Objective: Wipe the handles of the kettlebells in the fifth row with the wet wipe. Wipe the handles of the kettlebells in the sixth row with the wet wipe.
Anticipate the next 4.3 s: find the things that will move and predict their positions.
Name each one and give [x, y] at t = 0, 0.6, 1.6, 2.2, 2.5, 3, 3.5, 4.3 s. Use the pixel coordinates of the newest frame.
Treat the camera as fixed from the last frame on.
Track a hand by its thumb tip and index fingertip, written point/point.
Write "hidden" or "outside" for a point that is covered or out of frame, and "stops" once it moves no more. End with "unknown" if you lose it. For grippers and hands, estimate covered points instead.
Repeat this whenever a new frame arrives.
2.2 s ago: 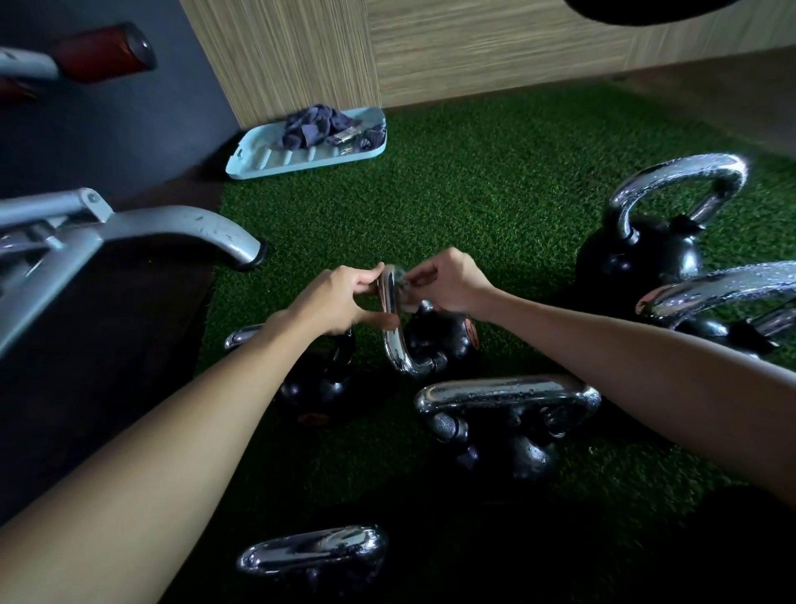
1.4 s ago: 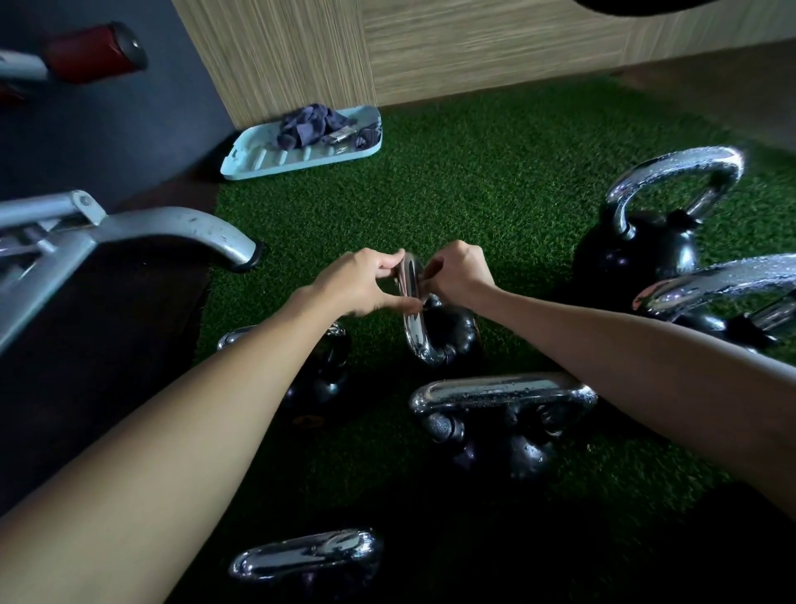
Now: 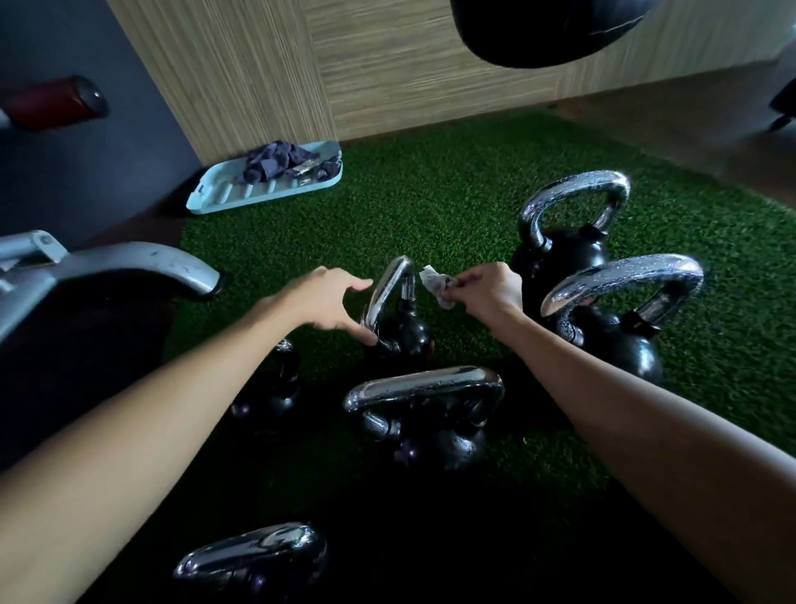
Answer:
crumpled white wet wipe: [437, 286] [433, 290] [424, 382] [452, 387] [450, 389] [445, 393] [421, 411] [522, 393]
small black kettlebell with chrome handle: [399, 321] [383, 319] [341, 379] stops
black kettlebell with chrome handle: [428, 420] [428, 420] [418, 433] [424, 440] [421, 440] [406, 452] [384, 453] [424, 450]
left hand: [384, 348]/[371, 279] [356, 324]/[371, 268] [385, 408]/[395, 372] [394, 415]/[396, 372] [406, 411]/[409, 372] [374, 430]/[377, 386] [317, 451]/[321, 406] [420, 400]/[424, 359]
right hand: [440, 294]/[451, 288] [436, 298]/[448, 289] [433, 395]/[414, 363] [447, 398]/[437, 374] [446, 399]/[444, 377] [440, 403]/[441, 374] [418, 424]/[419, 393] [513, 395]/[516, 380]

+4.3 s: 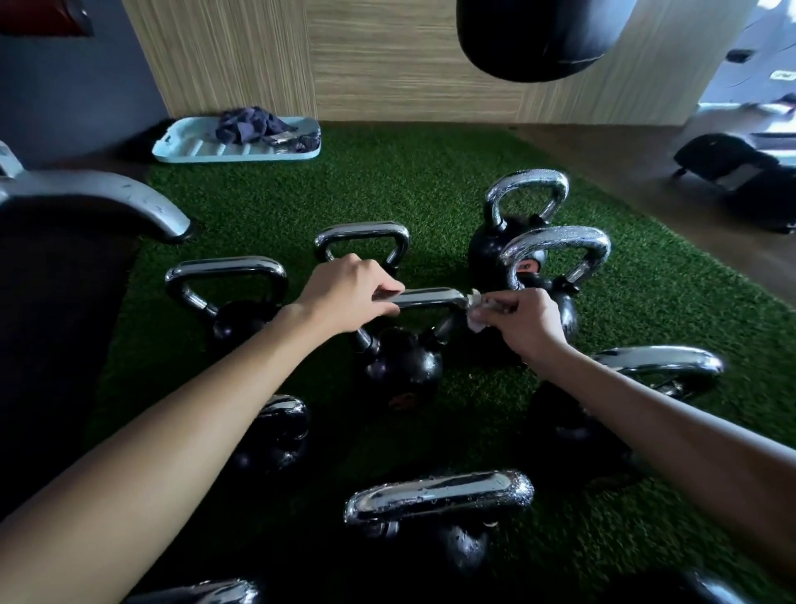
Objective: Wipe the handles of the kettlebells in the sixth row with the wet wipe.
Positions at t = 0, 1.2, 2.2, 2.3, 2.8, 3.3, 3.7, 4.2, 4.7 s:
crumpled white wet wipe: [478, 311] [409, 304] [404, 301] [418, 300] [401, 312] [372, 290] [383, 276] [450, 303] [445, 296]
black kettlebell with chrome handle: [402, 345] [406, 348] [428, 343] [431, 344] [428, 344] [407, 343] [396, 348] [396, 343] [396, 338]
left hand: [404, 304]/[408, 276] [411, 299]/[413, 280] [407, 316]/[401, 299] [417, 315]/[411, 296] [402, 327]/[393, 313] [370, 304]/[359, 279] [379, 294]/[372, 259] [355, 341]/[395, 283] [345, 335]/[378, 280]
right hand: [471, 313]/[474, 301] [423, 311]/[426, 303] [470, 310]/[465, 289] [473, 313]/[470, 292] [471, 311]/[466, 289] [437, 305]/[429, 281] [397, 301]/[391, 257] [450, 298]/[460, 298] [438, 298]/[442, 283]

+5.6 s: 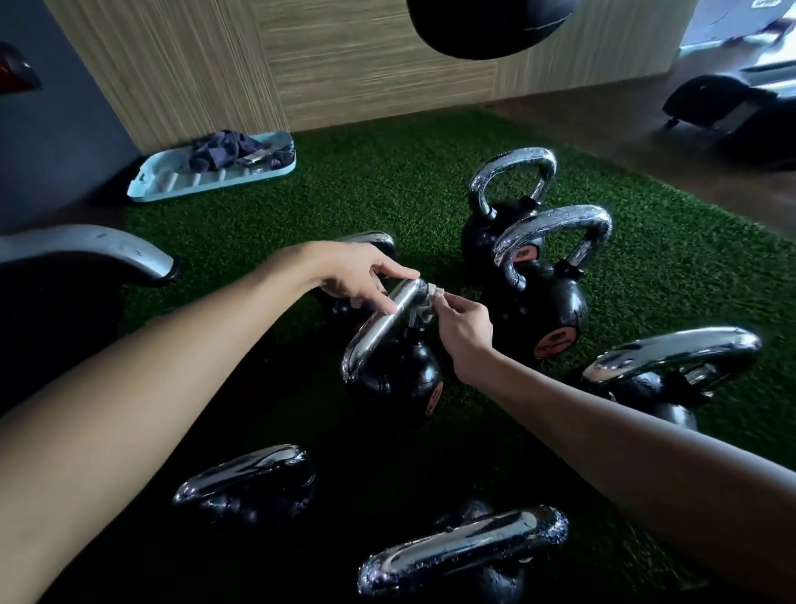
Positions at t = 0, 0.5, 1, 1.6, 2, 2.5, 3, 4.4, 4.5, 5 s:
crumpled white wet wipe: [427, 304] [426, 310] [416, 309] [412, 274] [378, 308] [342, 314] [330, 354] [453, 279] [446, 288] [437, 303]
black kettlebell with chrome handle: [396, 356] [394, 353] [388, 347] [384, 346] [379, 349] [372, 357] [367, 341] [382, 360] stops
left hand: [395, 311]/[421, 273] [395, 318]/[416, 272] [387, 308]/[404, 270] [381, 301]/[397, 269] [368, 305]/[391, 270] [368, 300]/[387, 269] [366, 296]/[379, 268] [323, 351]/[367, 292] [317, 340]/[366, 289] [322, 330]/[337, 294]
right hand: [434, 292]/[434, 292] [431, 310]/[432, 301] [407, 313]/[416, 327] [413, 286]/[416, 268] [378, 310]/[384, 299] [336, 321]/[354, 323] [332, 362]/[346, 353] [448, 291]/[459, 271] [443, 299]/[449, 286] [431, 318]/[433, 304]

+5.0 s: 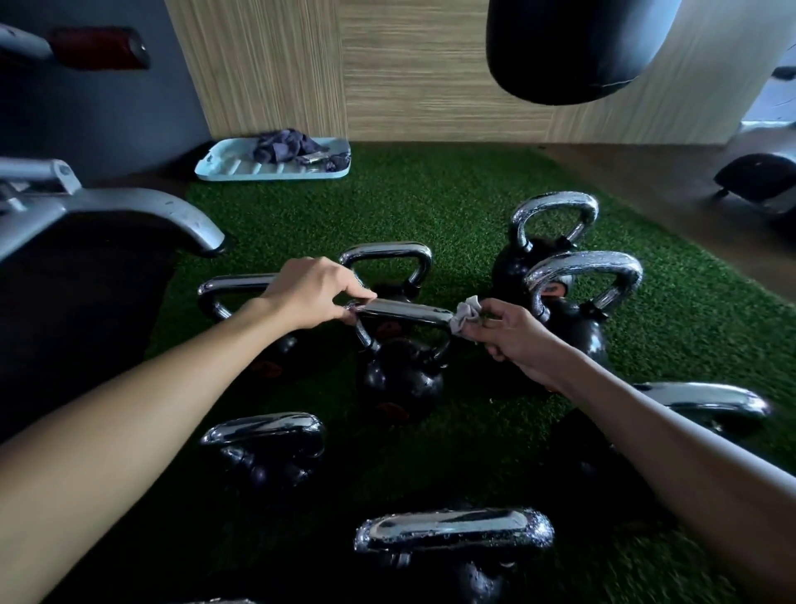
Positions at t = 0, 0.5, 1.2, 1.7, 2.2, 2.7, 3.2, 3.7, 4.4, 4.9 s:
crumpled white wet wipe: [466, 315] [424, 366] [440, 329] [376, 317] [362, 304] [350, 365] [341, 407] [351, 401] [351, 392] [348, 378]
black kettlebell with chrome handle: [402, 355] [399, 351] [389, 358] [381, 365] [377, 365] [365, 370] [359, 368] [359, 368] [367, 367] [368, 365]
left hand: [357, 319]/[376, 290] [375, 286]/[401, 280] [386, 325]/[361, 286] [357, 340]/[351, 294] [351, 342]/[345, 294] [343, 340]/[337, 297] [330, 345]/[328, 298] [335, 344]/[331, 299] [341, 340]/[340, 295] [343, 339]/[341, 293]
right hand: [458, 327]/[462, 316] [412, 381]/[427, 362] [431, 335]/[440, 330] [377, 324]/[379, 310] [363, 307]/[365, 290] [348, 366]/[347, 347] [345, 410]/[344, 394] [358, 394]/[341, 385] [350, 395]/[342, 379] [347, 382]/[349, 362]

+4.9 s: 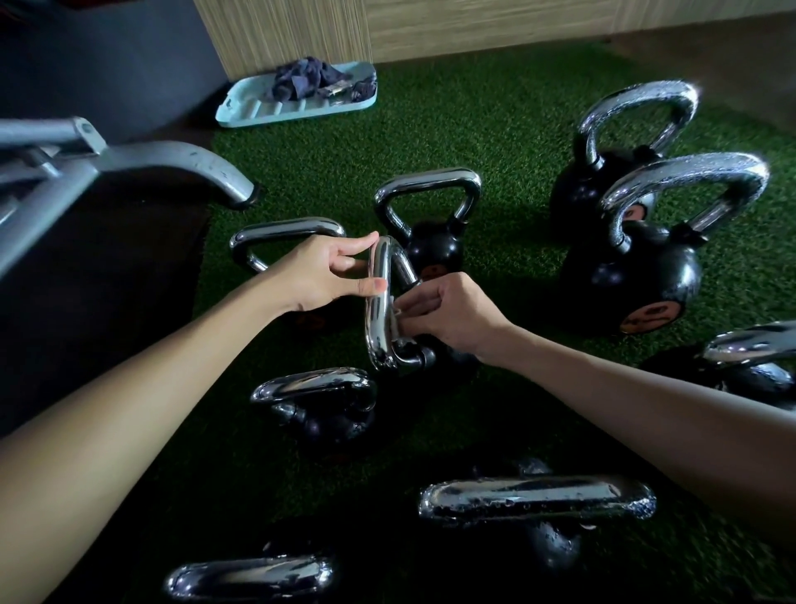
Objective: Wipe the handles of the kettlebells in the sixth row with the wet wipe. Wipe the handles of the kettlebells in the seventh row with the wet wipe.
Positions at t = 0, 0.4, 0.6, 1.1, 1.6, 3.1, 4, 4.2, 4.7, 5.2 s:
crumpled white wet wipe: [397, 329] [396, 301] [397, 260] [407, 254] [520, 268] [540, 282] [577, 503] [578, 511] [633, 532] [618, 540]
black kettlebell with chrome handle: [418, 314] [420, 317] [419, 320] [425, 319] [466, 310] [440, 302] stops
black kettlebell with chrome handle: [531, 519] [531, 519] [531, 519] [531, 519] [531, 519] [531, 519] [531, 540] [539, 540] [552, 556] [515, 571]
left hand: [388, 286]/[381, 234] [390, 287]/[383, 233] [385, 294]/[380, 237] [401, 285]/[392, 230] [496, 262]/[476, 216] [369, 296]/[438, 248] [523, 543]/[525, 481] [521, 537]/[519, 489] [533, 547]/[531, 493] [483, 558]/[488, 476]
right hand: [396, 334]/[396, 312] [394, 307]/[395, 290] [395, 266]/[398, 253] [399, 266]/[409, 259] [515, 272]/[531, 261] [534, 287]/[551, 273] [570, 503]/[537, 470] [575, 497]/[523, 484] [634, 518]/[590, 532] [620, 528]/[586, 523]

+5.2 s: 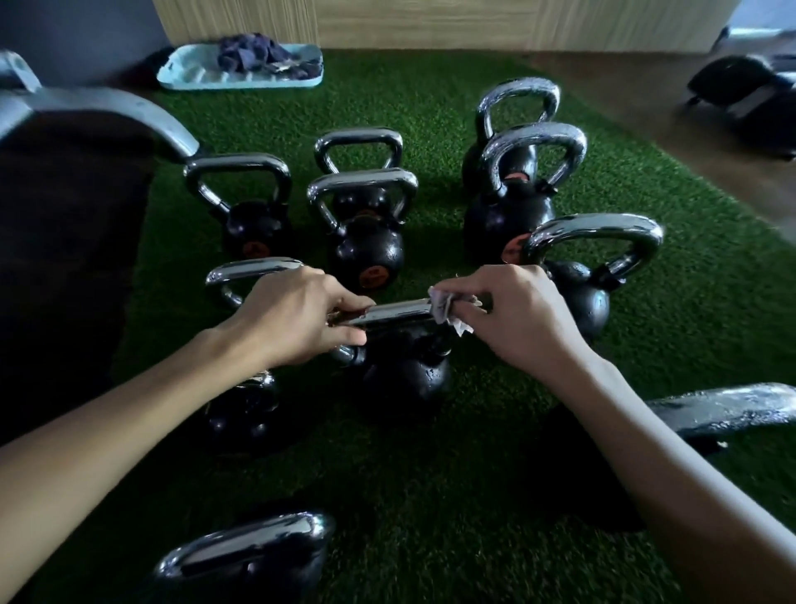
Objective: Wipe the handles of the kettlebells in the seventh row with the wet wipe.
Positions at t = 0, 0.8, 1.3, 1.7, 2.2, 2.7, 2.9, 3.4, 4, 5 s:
crumpled white wet wipe: [449, 309] [430, 334] [468, 282] [430, 267] [365, 270] [463, 303] [451, 292] [438, 298] [396, 313] [350, 294]
black kettlebell with chrome handle: [397, 356] [378, 355] [411, 352] [408, 347] [400, 355] [427, 348] [440, 349] [452, 350] [446, 343] [405, 339]
left hand: [374, 336]/[381, 296] [330, 338]/[334, 302] [415, 328]/[419, 290] [419, 273]/[429, 258] [378, 289]/[378, 251] [461, 305]/[466, 291] [463, 305]/[468, 272] [444, 316]/[439, 283] [408, 317]/[389, 299] [356, 297]/[336, 284]
right hand: [451, 303]/[432, 300] [435, 340]/[438, 316] [471, 289]/[476, 270] [441, 271]/[446, 252] [409, 331]/[407, 296] [470, 325]/[460, 295] [493, 329]/[483, 299] [515, 333]/[506, 301] [476, 327]/[491, 317] [415, 310]/[418, 302]

